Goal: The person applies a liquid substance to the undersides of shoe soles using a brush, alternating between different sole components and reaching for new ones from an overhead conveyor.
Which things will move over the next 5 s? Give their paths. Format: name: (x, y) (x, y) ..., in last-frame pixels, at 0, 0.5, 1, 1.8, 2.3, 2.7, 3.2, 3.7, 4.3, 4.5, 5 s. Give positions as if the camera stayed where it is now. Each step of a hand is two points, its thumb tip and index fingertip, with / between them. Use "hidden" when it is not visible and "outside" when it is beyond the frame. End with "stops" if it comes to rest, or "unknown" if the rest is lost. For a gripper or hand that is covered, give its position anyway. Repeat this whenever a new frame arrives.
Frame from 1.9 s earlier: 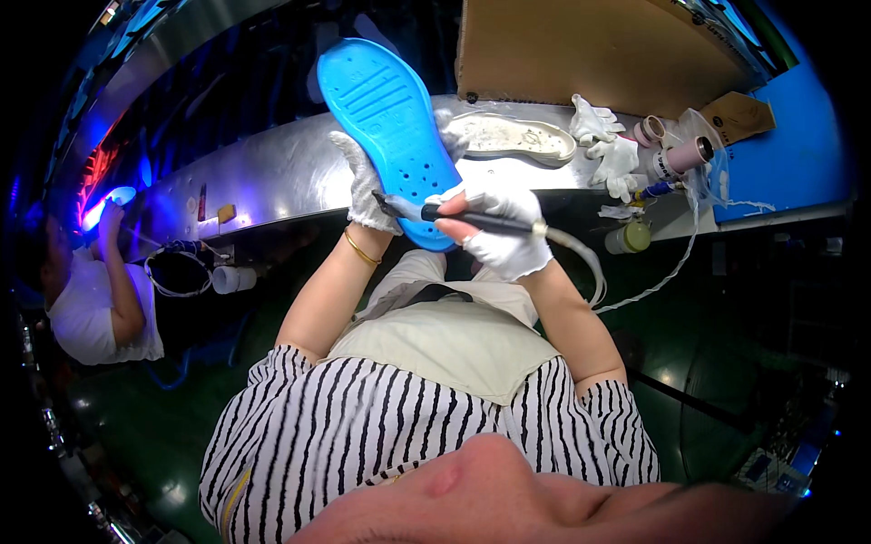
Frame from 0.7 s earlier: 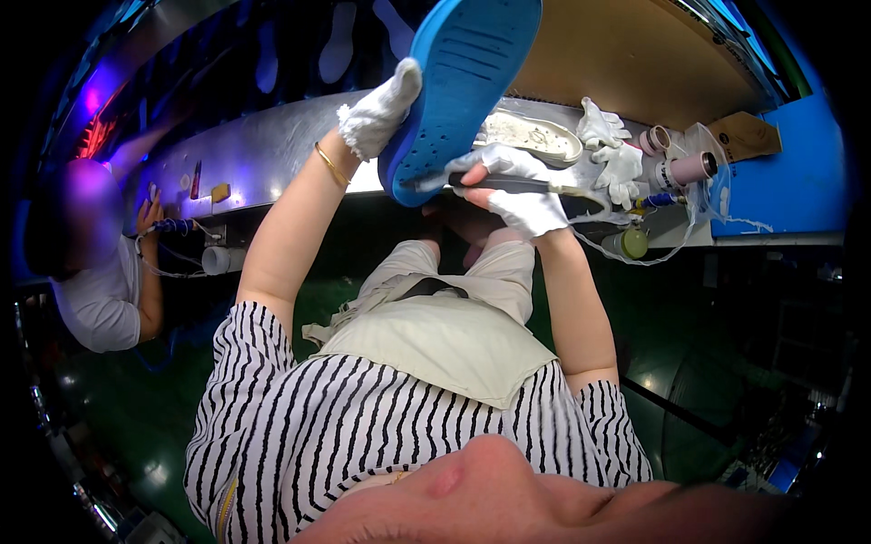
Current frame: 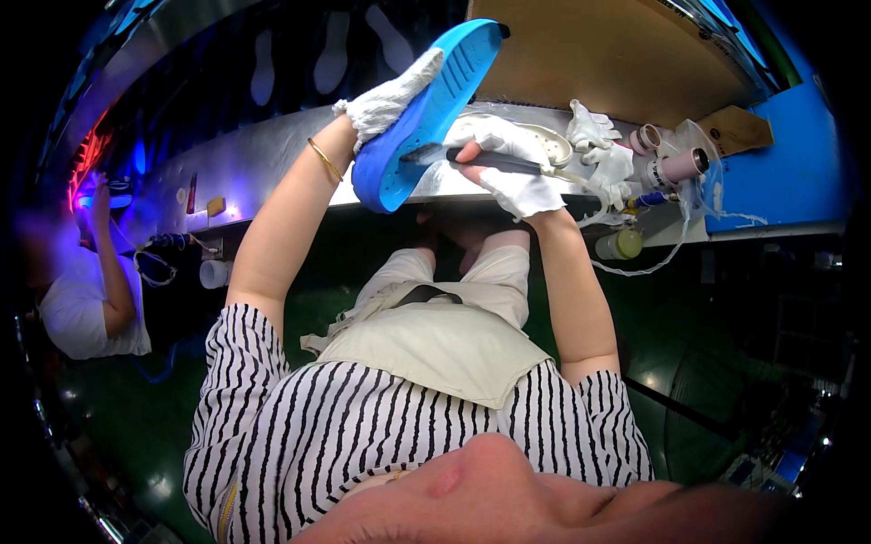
blue shoe sole: (430, 116) (335, 123) (439, 183) (406, 138) (431, 114) (418, 85) (417, 80) (429, 77) (470, 128) (472, 131) (442, 98)
black-handled brush with hose: (483, 159) (500, 152) (485, 168) (466, 191) (511, 155) (485, 185) (471, 190) (484, 187) (488, 170) (490, 172) (467, 207)
left hand: (432, 58)/(445, 78) (302, 72)/(366, 69) (393, 134)/(445, 136) (341, 97)/(417, 88) (352, 116)/(438, 98) (345, 95)/(424, 75) (338, 78)/(431, 58) (352, 55)/(446, 56) (449, 84)/(464, 112) (453, 94)/(465, 121) (385, 73)/(456, 81)
right hand: (464, 180)/(463, 169) (481, 158)/(492, 143) (456, 156)/(468, 144) (441, 195)/(446, 181) (482, 156)/(488, 147) (459, 185)/(464, 176) (454, 189)/(455, 179) (458, 198)/(466, 185) (464, 192)/(463, 182) (471, 190)/(471, 184) (439, 201)/(441, 195)

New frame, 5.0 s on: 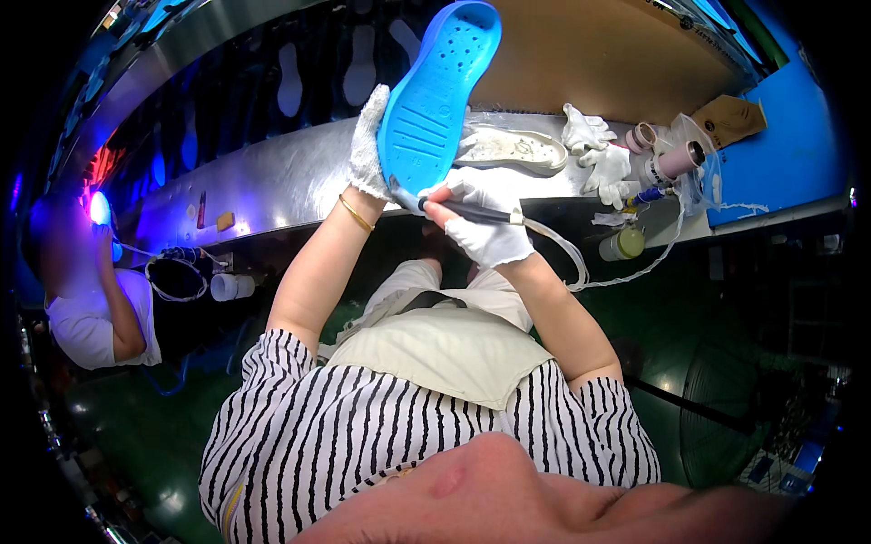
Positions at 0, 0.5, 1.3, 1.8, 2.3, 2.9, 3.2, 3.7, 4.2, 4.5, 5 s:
blue shoe sole: (431, 109) (423, 104) (446, 123) (440, 103) outside outside hidden hidden hidden hidden hidden
blue shoe sole: hidden hidden hidden hidden hidden hidden hidden (341, 214) (430, 209) (439, 207) (412, 199)
black-handled brush with hose: (460, 209) (466, 185) (532, 103) (506, 116) (607, 146) (503, 187) (539, 157) (516, 156) (497, 142) (475, 164) (443, 207)
left hand: (377, 89)/(444, 92) (373, 106)/(438, 97) (399, 114)/(451, 112) (394, 81)/(435, 82) outside outside outside (296, 56)/(319, 103) (360, 147)/(437, 137) (377, 151)/(434, 142) (351, 145)/(414, 136)
right hand: (433, 205)/(434, 199) (440, 184)/(441, 180) (501, 90)/(505, 91) (491, 124)/(494, 112) (564, 149)/(588, 136) (461, 194)/(507, 167) (520, 158)/(527, 145) (499, 158)/(511, 146) (466, 144)/(478, 132) (449, 165)/(459, 154) (424, 204)/(431, 192)

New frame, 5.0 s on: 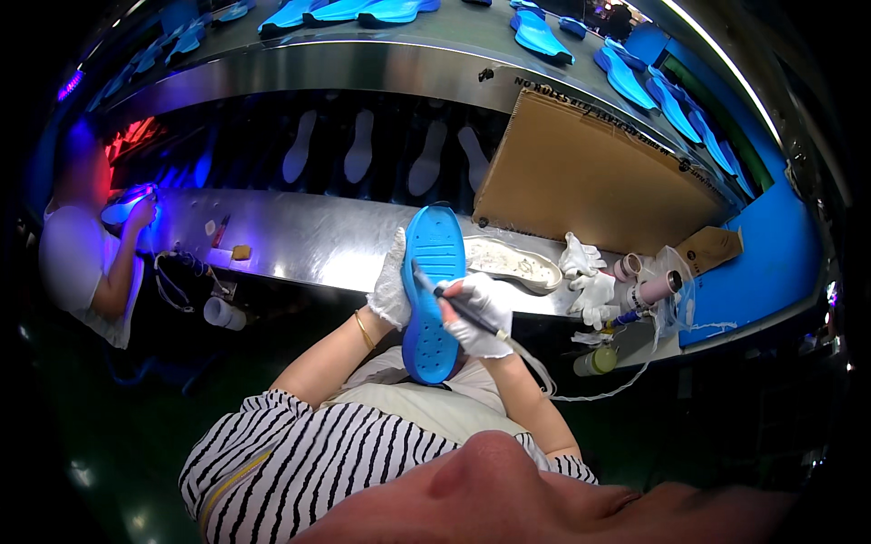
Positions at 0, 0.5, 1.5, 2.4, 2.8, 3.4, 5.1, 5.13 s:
blue shoe sole: (433, 292) (437, 281) (418, 197) (452, 223) (445, 222) (441, 290) (455, 217) (453, 217)
black-handled brush with hose: (460, 306) (478, 311) (485, 286) (471, 289) (485, 282) (516, 267) (483, 300) (488, 294)
left hand: (396, 231)/(446, 238) (399, 246)/(452, 259) (345, 196)/(451, 173) (470, 174)/(483, 193) (457, 168)/(467, 192) (429, 245)/(464, 254) (401, 210)/(463, 211) (399, 209)/(461, 209)
right hand: (444, 300)/(454, 291) (462, 314)/(468, 305) (471, 295)/(477, 287) (462, 302)/(461, 293) (477, 291)/(479, 284) (494, 262)/(506, 258) (468, 296)/(477, 288) (472, 294)/(480, 287)

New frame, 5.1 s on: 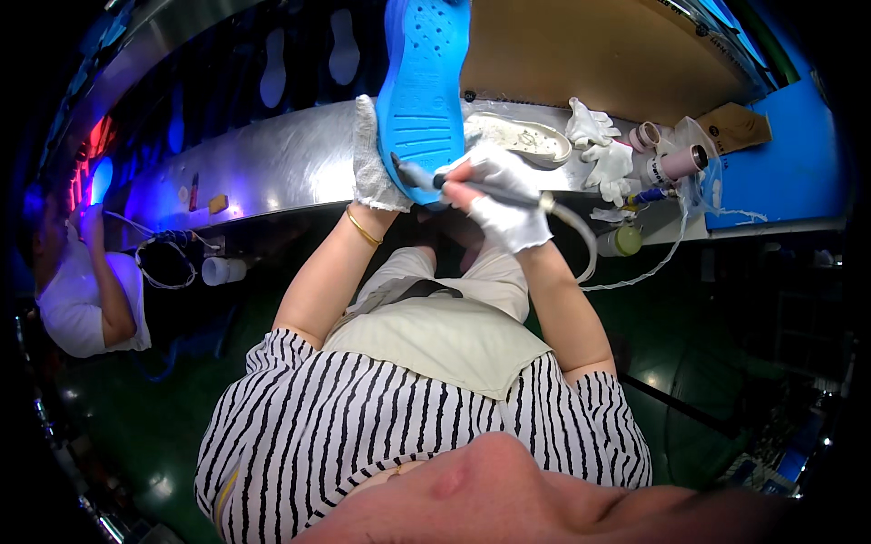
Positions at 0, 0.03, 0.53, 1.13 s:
blue shoe sole: (423, 95) (421, 96) (410, 84) (441, 78)
left hand: (353, 103)/(433, 87) (350, 103)/(431, 85) (338, 86)/(418, 64) (372, 54)/(446, 62)
right hand: (454, 185)/(463, 174) (459, 182)/(467, 172) (446, 193)/(448, 184) (460, 189)/(465, 175)

